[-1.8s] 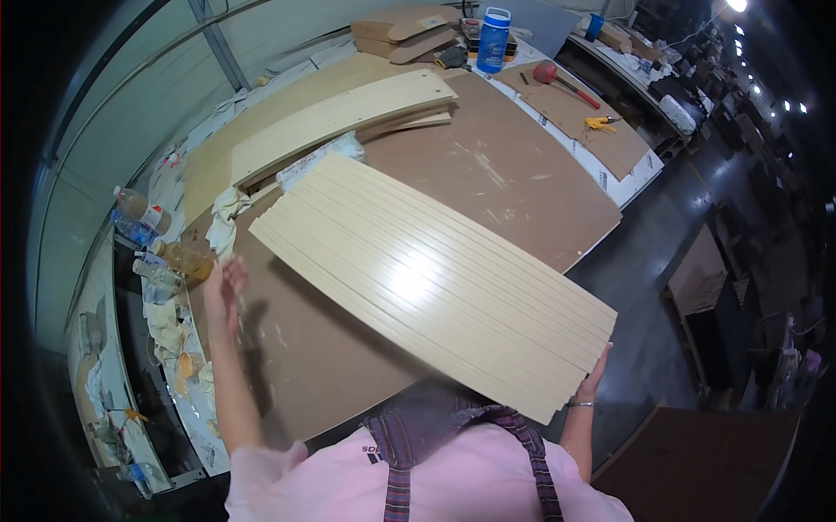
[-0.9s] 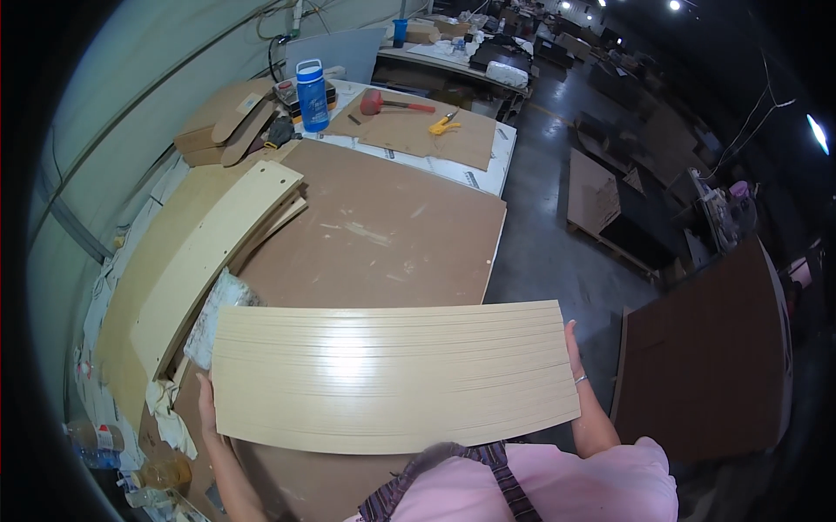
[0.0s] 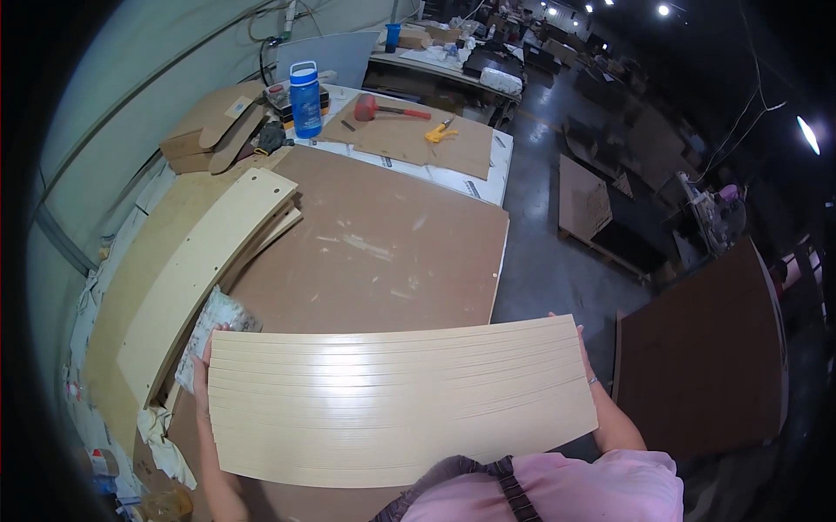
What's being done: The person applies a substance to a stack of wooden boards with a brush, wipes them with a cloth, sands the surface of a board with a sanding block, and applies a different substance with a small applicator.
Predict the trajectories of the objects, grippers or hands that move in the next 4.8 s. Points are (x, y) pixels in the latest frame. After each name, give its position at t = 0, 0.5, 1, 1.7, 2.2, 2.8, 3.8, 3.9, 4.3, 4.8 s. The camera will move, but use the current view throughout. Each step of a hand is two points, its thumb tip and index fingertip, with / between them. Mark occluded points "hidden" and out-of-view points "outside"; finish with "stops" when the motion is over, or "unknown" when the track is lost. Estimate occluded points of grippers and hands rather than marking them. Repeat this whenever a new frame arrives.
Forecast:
stack of light wooden boards: (398, 405) (403, 412) (374, 435) (302, 414) (295, 410) (283, 404) stops
dark gray sanding block: outside outside outside outside outside outside outside outside (225, 512) outside
left hand: (197, 353)/(219, 326) (200, 371)/(213, 350) (198, 503)/(202, 479) outside/(210, 518) outside/(200, 509) outside outside outside outside outside
right hand: (578, 322)/(547, 318) (567, 317)/(543, 318) (465, 257)/(444, 271) (322, 232)/(313, 250) (312, 234)/(303, 251) (336, 224)/(327, 220) (329, 420)/(285, 394) (316, 466)/(269, 445) (301, 503)/(253, 475) (308, 513)/(259, 485)

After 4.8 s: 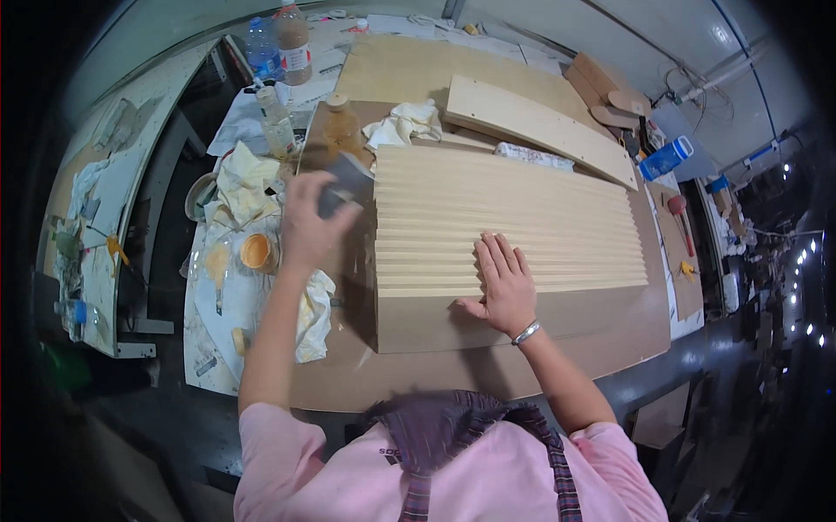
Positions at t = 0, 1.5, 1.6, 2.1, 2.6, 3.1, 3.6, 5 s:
dark gray sanding block: (344, 183) (635, 234) (614, 230) (617, 206) (620, 195) (596, 161) (567, 189) (353, 136)
left hand: (355, 220)/(338, 191) (618, 246)/(623, 221) (602, 243)/(609, 215) (607, 226)/(611, 203) (613, 213)/(618, 190) (597, 180)/(597, 159) (538, 191)/(534, 150) (382, 146)/(376, 128)
right hand: (456, 295)/(479, 241) (620, 271)/(618, 247) (626, 260)/(616, 239) (618, 259)/(615, 234) (618, 265)/(617, 234) (623, 264)/(618, 235) (622, 253)/(615, 230) (616, 260)/(627, 232)

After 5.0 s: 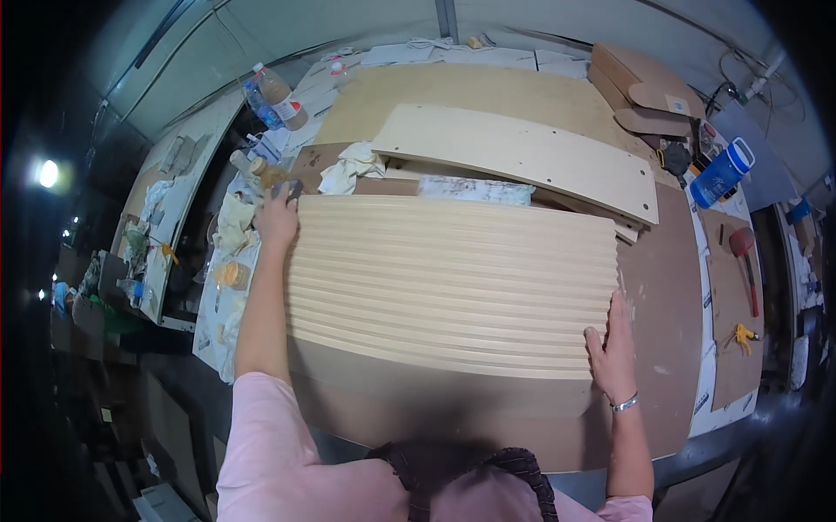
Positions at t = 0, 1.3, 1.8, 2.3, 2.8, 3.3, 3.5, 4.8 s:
dark gray sanding block: (283, 191) (583, 354) (496, 303) (332, 273) (264, 286) (293, 264) stops
small yellow and gray sponge applicator: hidden hidden hidden hidden (212, 349) (224, 329) (234, 329) (237, 304)
left hand: (304, 197)/(302, 181) (542, 361)/(568, 343) (472, 345)/(497, 325) (350, 299)/(344, 268) (279, 305)/(259, 283) (237, 329)/(223, 315) (243, 342)/(230, 327) (217, 300)/(219, 300)
right hand: (594, 332)/(621, 292) (571, 378)/(601, 348) (578, 377)/(600, 355) (578, 372)/(601, 348) (609, 379)/(630, 362) (331, 399)/(323, 389) (272, 378)/(267, 371) (250, 312)/(251, 306)

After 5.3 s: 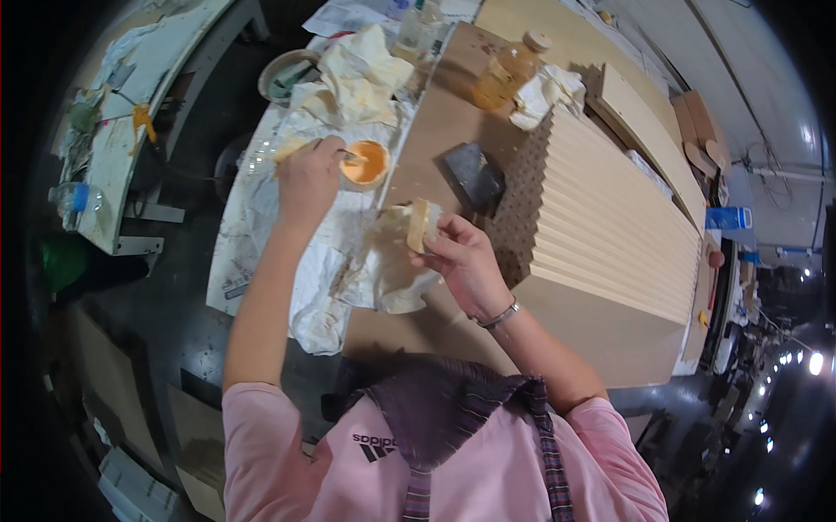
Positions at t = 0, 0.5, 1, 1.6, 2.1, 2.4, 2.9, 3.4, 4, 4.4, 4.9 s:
small yellow and gray sponge applicator: (421, 226) (416, 222) (409, 188) (378, 176) (383, 174) (387, 173) (380, 178) (388, 180) (391, 180) (429, 193) (578, 266)
thin metal blade with orange-coated tip: (350, 157) (358, 163) (345, 164) (354, 180) (344, 167) (353, 171) (346, 162) (370, 178) (361, 168) (347, 166) (353, 169)
crumpled stained white cloth: (389, 265) (389, 265) (389, 265) (389, 265) (389, 265) (389, 265) (389, 265) (389, 265) (389, 265) (389, 265) (409, 252)
left hand: (335, 155)/(338, 147) (348, 158)/(343, 156) (329, 164)/(326, 164) (330, 190)/(331, 187) (331, 185)/(331, 185) (333, 185)/(334, 188) (332, 182)/(332, 183) (345, 190)/(343, 191) (337, 184)/(337, 185) (336, 176)/(336, 178) (400, 256)/(385, 204)
right hand: (430, 234)/(426, 227) (429, 230)/(427, 224) (425, 191)/(420, 195) (398, 178)/(393, 182) (404, 182)/(396, 183) (410, 180)/(397, 180) (406, 183)/(396, 187) (410, 180)/(397, 182) (415, 185)/(400, 183) (455, 198)/(438, 195) (587, 268)/(571, 250)

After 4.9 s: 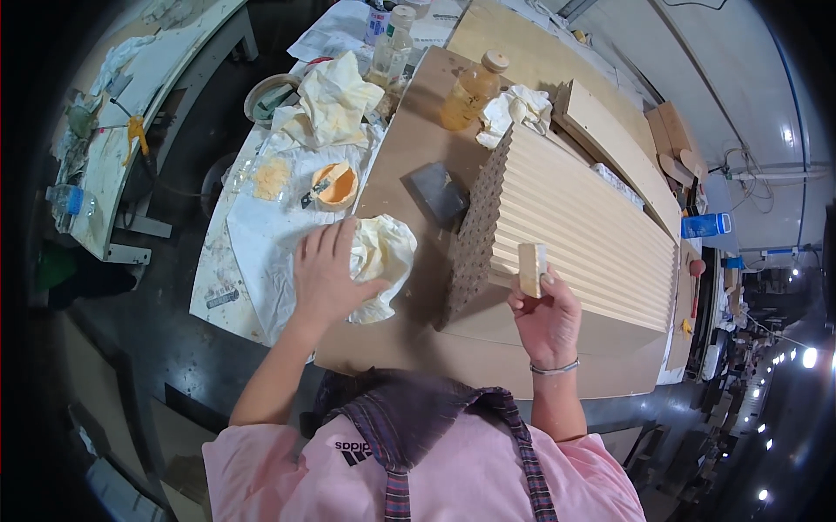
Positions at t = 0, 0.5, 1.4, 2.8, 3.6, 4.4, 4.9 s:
small yellow and gray sponge applicator: (532, 269) (544, 276) (540, 269) (583, 296) (487, 276) (591, 278) (616, 289)
crumpled stained white cloth: (376, 264) (334, 266) (401, 333) (400, 333) (391, 333) (399, 341) (391, 340)
left hand: (370, 268)/(354, 219) (322, 279)/(320, 252) (402, 337)/(410, 318) (402, 332)/(408, 313) (395, 328)/(401, 310) (417, 319)/(406, 297) (408, 320)/(395, 297)
right hand: (546, 273)/(530, 257) (541, 287)/(548, 277) (538, 273)/(549, 277) (581, 299)/(590, 297) (493, 285)/(507, 277) (591, 289)/(596, 290) (613, 296)/(618, 292)

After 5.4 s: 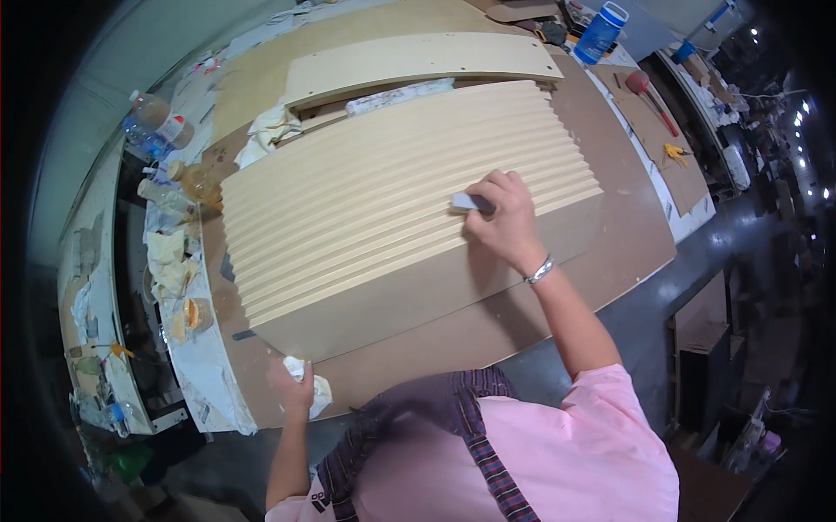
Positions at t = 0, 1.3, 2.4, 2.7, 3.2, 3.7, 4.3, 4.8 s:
small yellow and gray sponge applicator: (468, 202) (586, 140) (501, 137) (519, 161) (582, 180) (612, 181) (595, 166) (629, 189)
left hand: (310, 367)/(286, 356) (299, 372)/(272, 357) (300, 373)/(273, 360) (299, 372)/(276, 360) (297, 371)/(271, 355) stops
right hand: (471, 213)/(468, 206) (569, 150)/(573, 142) (514, 139)/(516, 137) (529, 166)/(535, 164) (591, 185)/(594, 178) (610, 187)/(611, 178) (593, 176)/(593, 165) (623, 194)/(627, 188)

